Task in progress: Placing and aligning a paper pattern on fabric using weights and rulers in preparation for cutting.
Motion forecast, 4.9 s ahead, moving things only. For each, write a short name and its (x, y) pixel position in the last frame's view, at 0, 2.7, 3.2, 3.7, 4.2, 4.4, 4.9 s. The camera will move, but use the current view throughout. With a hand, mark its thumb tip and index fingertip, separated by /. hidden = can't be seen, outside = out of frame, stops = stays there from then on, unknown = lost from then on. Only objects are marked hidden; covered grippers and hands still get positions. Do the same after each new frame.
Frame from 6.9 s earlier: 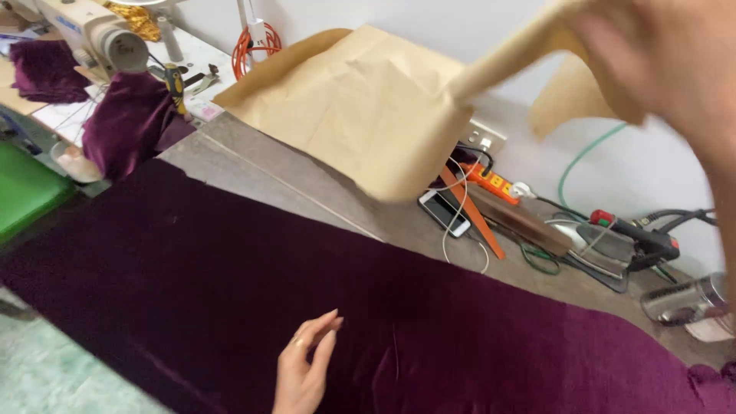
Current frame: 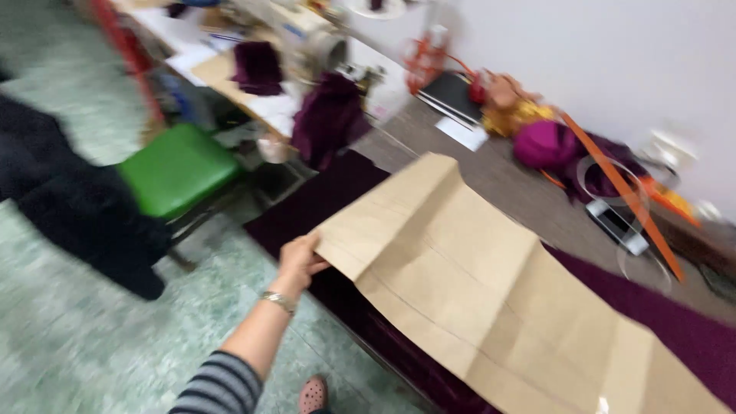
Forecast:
brown paper dress pattern: (517, 316) hidden hidden (494, 310) (508, 336) (503, 337) (514, 356)
right hand: (698, 395)/(683, 394) outside outside outside outside outside outside

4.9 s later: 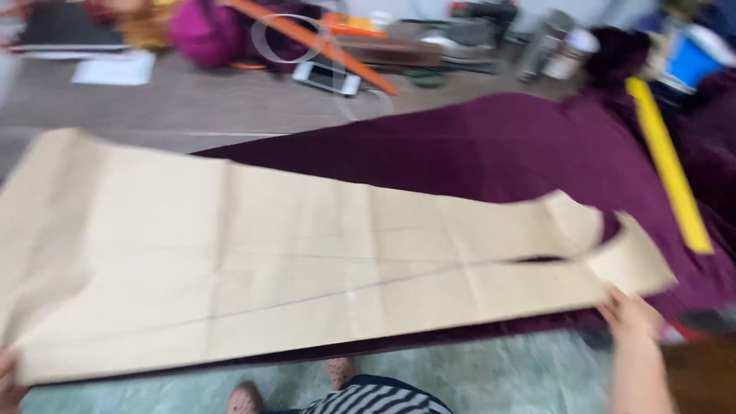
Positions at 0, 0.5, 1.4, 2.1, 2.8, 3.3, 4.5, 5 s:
brown paper dress pattern: (305, 259) (302, 261) (46, 278) (11, 267) outside outside hidden (238, 265)
long purple velvet fabric: (425, 155) (425, 155) (425, 155) (66, 257) (105, 231) (107, 230) (342, 153) (342, 153)
left hand: (50, 340)/(56, 318) outside outside outside outside outside unknown
right hand: (606, 287)/(620, 290) (476, 208)/(480, 194) outside outside outside outside (379, 262)/(382, 252) (427, 332)/(425, 345)

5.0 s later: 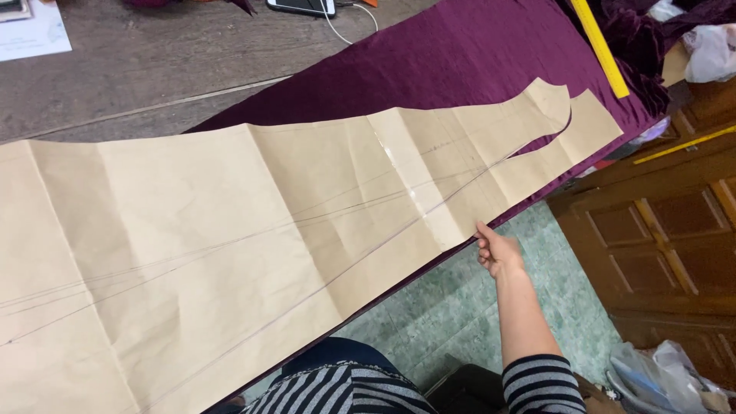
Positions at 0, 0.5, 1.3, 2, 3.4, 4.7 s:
brown paper dress pattern: (265, 236) (310, 229) (245, 248) (165, 265) (159, 261) (159, 261)
long purple velvet fabric: (391, 78) (391, 78) (391, 78) (391, 78) outside outside
right hand: (477, 222)/(476, 234) (478, 224)/(488, 231) (232, 231)/(222, 194) (32, 370)/outside (35, 370)/outside (41, 373)/(14, 319)

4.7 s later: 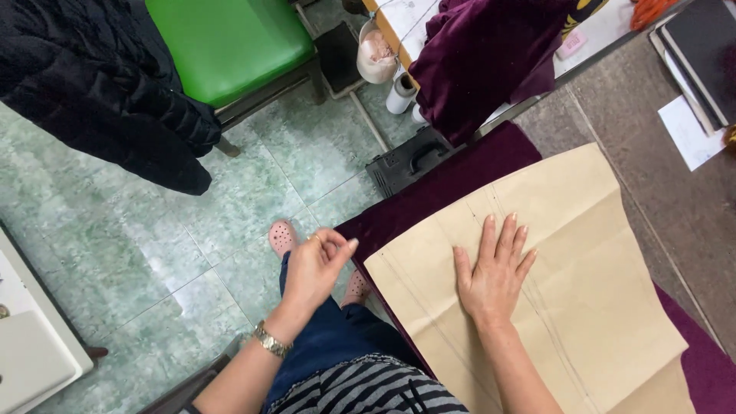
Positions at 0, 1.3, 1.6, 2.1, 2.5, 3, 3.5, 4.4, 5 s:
long purple velvet fabric: (443, 190) (443, 190) (443, 190) (443, 190) (443, 190) (472, 170) (478, 165) (479, 167) (454, 195)
left hand: (356, 244)/(345, 247) (376, 261)/(363, 268) (374, 259)/(361, 268) (372, 257)/(360, 267) (403, 225)/(388, 210) (429, 188)/(423, 180) (433, 196)/(435, 190) (426, 191)/(431, 181) (441, 233)/(445, 195)

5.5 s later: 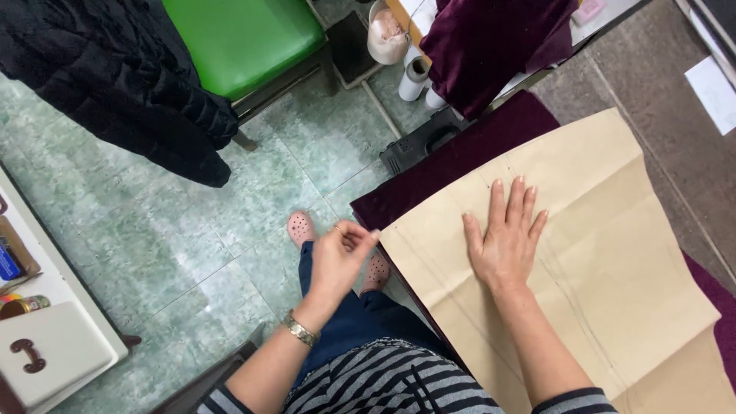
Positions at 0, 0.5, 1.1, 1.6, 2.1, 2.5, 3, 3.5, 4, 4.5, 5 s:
brown paper dress pattern: (587, 305) (589, 312) (585, 310) (583, 309) (584, 310) (610, 347) (651, 407) (629, 408) (614, 379) (628, 410) (632, 412)
left hand: (378, 231)/(367, 237) (391, 247)/(383, 250) (387, 248)/(381, 251) (387, 248)/(379, 252) (384, 249)/(371, 251) (398, 260)/(409, 242) (436, 291)/(442, 250) (456, 319)/(456, 252) (463, 333)/(463, 256) (466, 339)/(471, 260) (447, 310)/(453, 238)
right hand: (464, 218)/(496, 185) (465, 219)/(496, 186) (457, 225)/(486, 190) (452, 228)/(480, 194) (450, 229)/(480, 194) (449, 227)/(482, 193) (470, 246)/(502, 217) outside outside outside outside

